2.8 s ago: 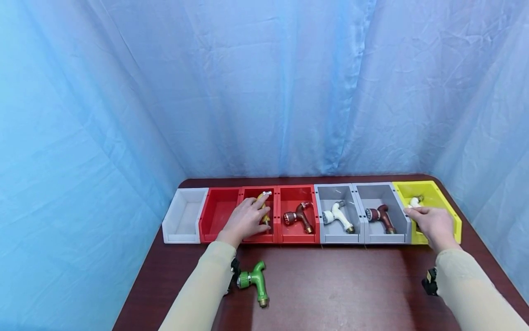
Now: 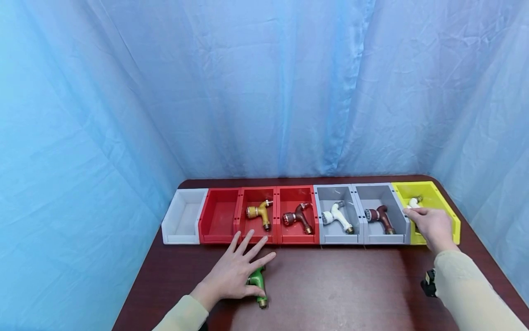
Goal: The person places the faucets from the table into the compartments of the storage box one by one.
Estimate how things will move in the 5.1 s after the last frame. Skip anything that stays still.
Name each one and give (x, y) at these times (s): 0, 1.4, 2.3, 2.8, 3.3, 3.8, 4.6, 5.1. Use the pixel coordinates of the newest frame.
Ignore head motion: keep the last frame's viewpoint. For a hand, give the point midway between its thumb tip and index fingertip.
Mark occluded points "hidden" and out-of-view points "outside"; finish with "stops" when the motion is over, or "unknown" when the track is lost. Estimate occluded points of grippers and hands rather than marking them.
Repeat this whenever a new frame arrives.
green faucet: (257, 280) (255, 278) (249, 277) (251, 273) (249, 264) (246, 255) (238, 243) (232, 235)
left hand: (272, 272) (270, 289) (261, 289) (260, 290) (258, 283) (254, 274) (248, 260) (241, 250)

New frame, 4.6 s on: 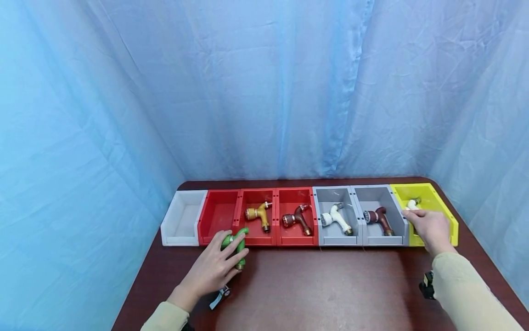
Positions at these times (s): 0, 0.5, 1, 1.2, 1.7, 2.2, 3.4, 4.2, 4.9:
green faucet: (237, 245) (232, 236) (227, 229) (226, 227) (224, 222) (222, 218) (219, 211) (223, 208) (224, 210)
left hand: (247, 261) (240, 252) (236, 244) (234, 242) (232, 237) (230, 232) (228, 225) stops

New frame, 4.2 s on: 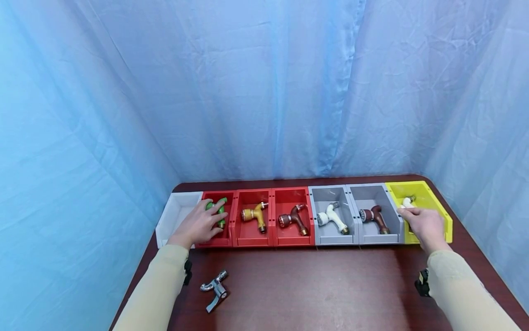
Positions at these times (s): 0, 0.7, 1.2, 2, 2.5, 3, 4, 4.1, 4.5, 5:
left hand: (227, 221) (227, 224) (228, 224) (224, 235) (224, 250) (228, 267) (228, 299) (227, 300) (229, 296) (230, 291)

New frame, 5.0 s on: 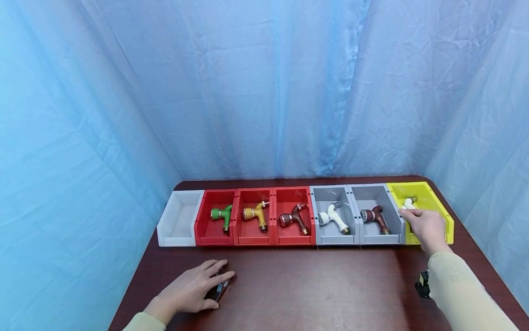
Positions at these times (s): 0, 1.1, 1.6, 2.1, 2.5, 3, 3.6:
chrome faucet: (218, 286) (203, 259) (193, 239) (187, 227) (186, 220) (188, 216) (187, 215)
left hand: (230, 289) (215, 265) (205, 245) (197, 232) (193, 225) (195, 219) (195, 217)

